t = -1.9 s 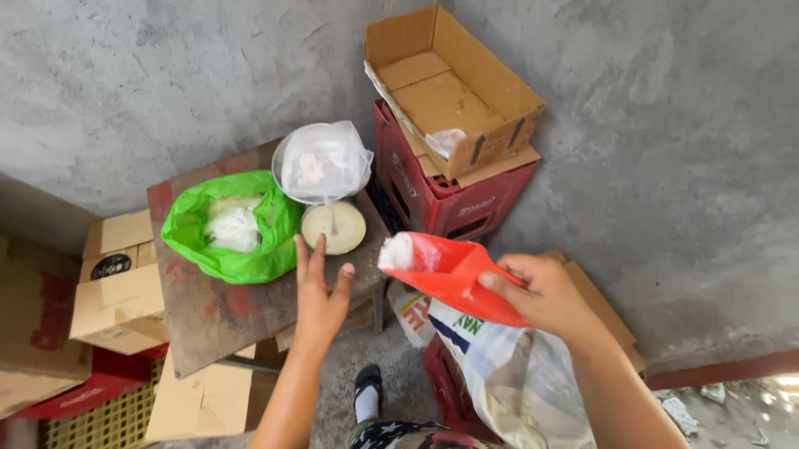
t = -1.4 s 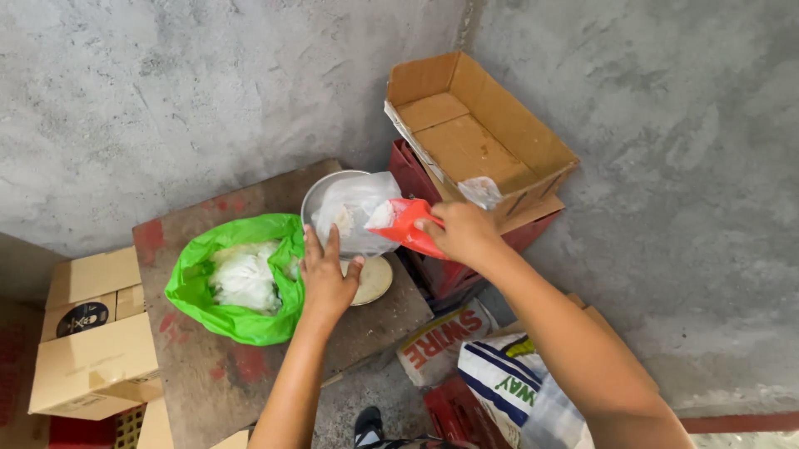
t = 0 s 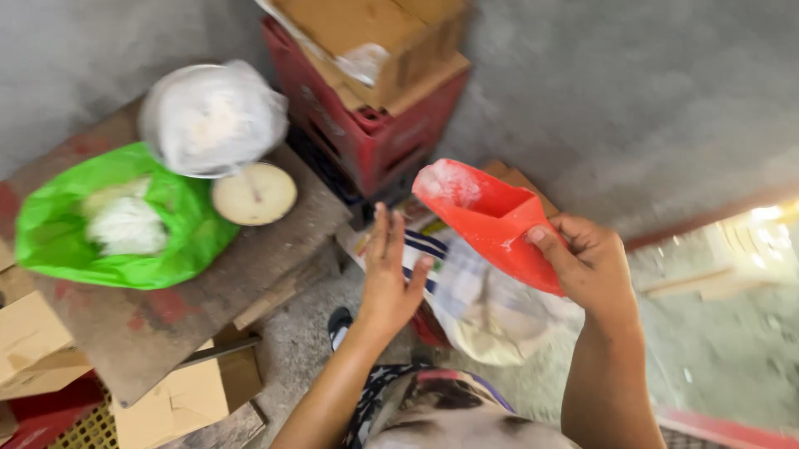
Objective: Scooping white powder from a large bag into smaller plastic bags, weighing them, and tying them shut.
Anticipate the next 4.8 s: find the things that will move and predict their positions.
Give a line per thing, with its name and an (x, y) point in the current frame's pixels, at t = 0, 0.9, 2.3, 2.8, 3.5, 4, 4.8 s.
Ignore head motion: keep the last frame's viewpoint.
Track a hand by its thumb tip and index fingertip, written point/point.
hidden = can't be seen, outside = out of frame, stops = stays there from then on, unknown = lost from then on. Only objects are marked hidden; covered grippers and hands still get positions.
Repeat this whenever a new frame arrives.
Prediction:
red plastic scoop: (489, 222) (450, 305) (504, 273) (503, 274) (513, 295) (520, 312) (505, 301)
large white printed sack: (487, 299) (494, 292) (500, 283) (494, 283) (484, 284) stops
left hand: (429, 260)/(397, 215) (481, 321)/(466, 291) (478, 311)/(466, 282) (478, 322)/(466, 291) stops
right hand: (536, 233)/(530, 234) (447, 279)/(442, 278) (508, 294)/(506, 282) (512, 292)/(520, 291) (516, 309)/(530, 305) (520, 318)/(536, 313) (510, 310)/(522, 309)

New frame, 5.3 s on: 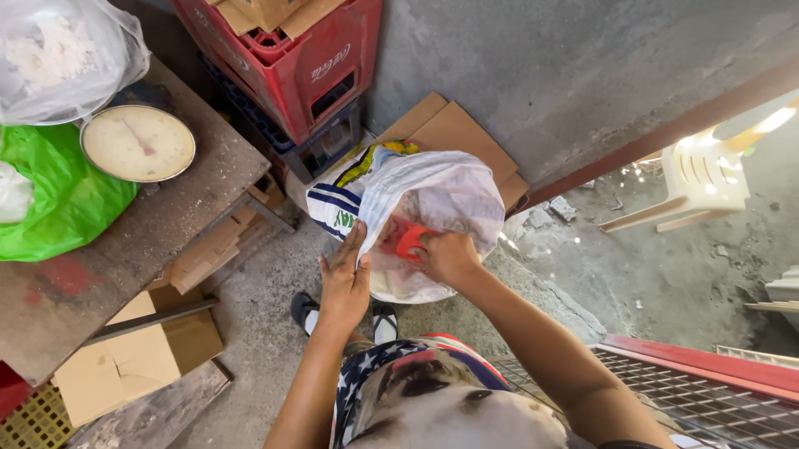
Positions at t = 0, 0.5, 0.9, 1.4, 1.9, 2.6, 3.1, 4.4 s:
red plastic scoop: (412, 242) (402, 237) (440, 251) (466, 260) (253, 154) (67, 62) (69, 63) (448, 246)
left hand: (367, 255)/(362, 227) (369, 255)/(360, 224) (375, 265)/(359, 232) (357, 272)/(341, 238) (119, 202)/(79, 167) (123, 152)/(88, 120) (102, 161)/(69, 127) (388, 187)/(377, 185)
right hand: (414, 254)/(429, 250) (410, 247)/(423, 244) (459, 259)/(469, 250) (513, 265)/(510, 255) (293, 148)/(312, 144) (83, 83)/(100, 62) (81, 67)/(116, 56) (465, 250)/(476, 254)

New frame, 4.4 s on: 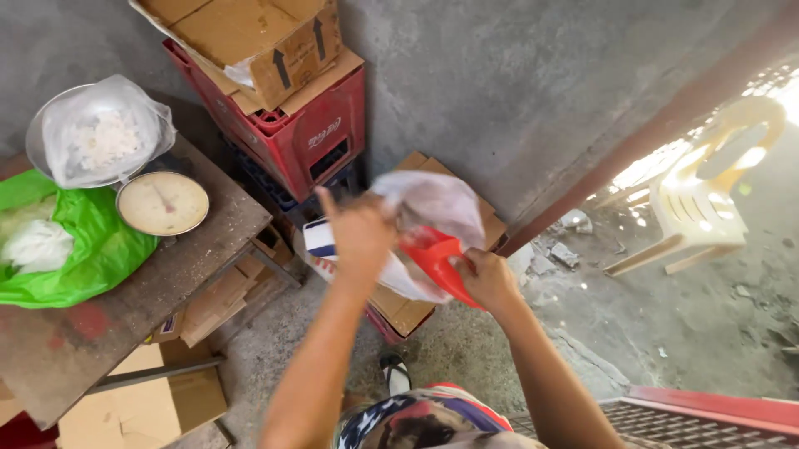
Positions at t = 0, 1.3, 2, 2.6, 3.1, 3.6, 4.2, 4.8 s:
red plastic scoop: (439, 261) (401, 254) (388, 272) (388, 287) (394, 260) (397, 265) (422, 268) (404, 259)
large white printed sack: (406, 234) (400, 247) (400, 255) (403, 257) (404, 259) (404, 258) stops
left hand: (378, 209)/(369, 208) (347, 297)/(321, 283) (361, 290)/(338, 266) (354, 293)/(342, 267) (364, 292)/(344, 267) (365, 298)/(337, 279) (359, 292)/(334, 272) (357, 295)/(334, 275)
right hand: (455, 263)/(467, 267) (409, 261)/(420, 259) (396, 279)/(410, 277) (404, 271)/(400, 277) (402, 263)/(414, 262) (404, 268)/(415, 262) (423, 278)/(438, 271) (413, 269)/(424, 262)

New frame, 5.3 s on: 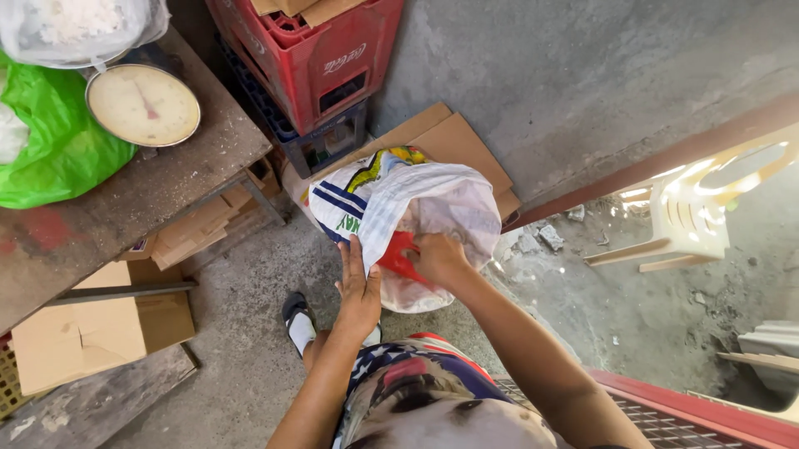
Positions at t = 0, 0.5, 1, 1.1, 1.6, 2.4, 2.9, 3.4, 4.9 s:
red plastic scoop: (401, 256) (423, 247) (425, 246) (439, 239) (428, 250) (459, 259) (453, 217) (292, 85) (319, 109)
left hand: (376, 266)/(352, 238) (372, 265)/(349, 238) (373, 263)/(350, 234) (374, 262)/(351, 234) (378, 262)/(354, 233) (385, 261)/(361, 224) (345, 237)/(331, 201) (98, 99)/(46, 48) (214, 93)/(191, 35)
right hand: (408, 258)/(420, 254) (429, 255)/(441, 252) (432, 255)/(445, 253) (442, 247)/(457, 245) (434, 257)/(442, 250) (482, 262)/(493, 262) (500, 220)/(499, 214) (320, 73)/(336, 86) (347, 119)/(352, 131)

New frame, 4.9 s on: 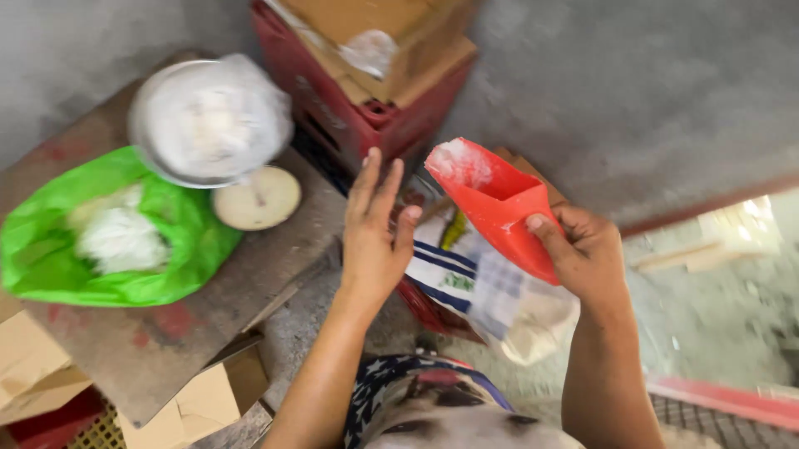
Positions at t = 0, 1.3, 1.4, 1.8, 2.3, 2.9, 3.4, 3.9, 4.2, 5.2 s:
red plastic scoop: (497, 206) (556, 302) (555, 308) (541, 306) (540, 310) (552, 310) (561, 309) (535, 311) (575, 322) (455, 209)
large white printed sack: (489, 284) (512, 280) (510, 281) (511, 279) (511, 279) (511, 284) (516, 284) (514, 285) (518, 286) (501, 280)
left hand: (415, 210)/(399, 163) (532, 324)/(504, 277) (530, 335)/(502, 285) (503, 314)/(486, 278) (513, 327)/(493, 287) (507, 326)/(489, 286) (509, 328)/(492, 287) (513, 329)/(491, 291) (519, 332)/(494, 288) (351, 235)/(323, 194)
right hand: (535, 218)/(532, 225) (560, 310)/(570, 308) (560, 318)/(568, 313) (540, 319)/(552, 317) (547, 320)/(559, 319) (549, 321)/(564, 319) (564, 318)/(574, 312) (543, 321)/(556, 319) (596, 331)/(602, 326) (494, 212)/(498, 211)

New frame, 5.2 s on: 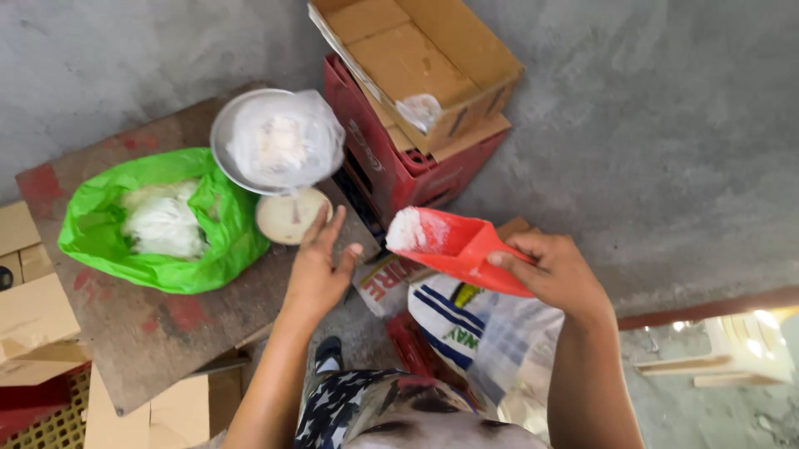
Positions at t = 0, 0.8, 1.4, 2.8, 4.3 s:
red plastic scoop: (459, 248) (327, 137) (355, 161) (505, 339) (521, 356)
large white printed sack: (493, 343) (493, 343) (493, 343) (522, 346) (516, 341)
left hand: (361, 250)/(346, 208) (282, 191)/(264, 160) (292, 190)/(256, 147) (493, 353)/(479, 317) (501, 359)/(485, 322)
right hand: (494, 258)/(498, 259) (332, 162)/(337, 161) (375, 170)/(396, 179) (511, 353)/(518, 358) (525, 365)/(538, 368)

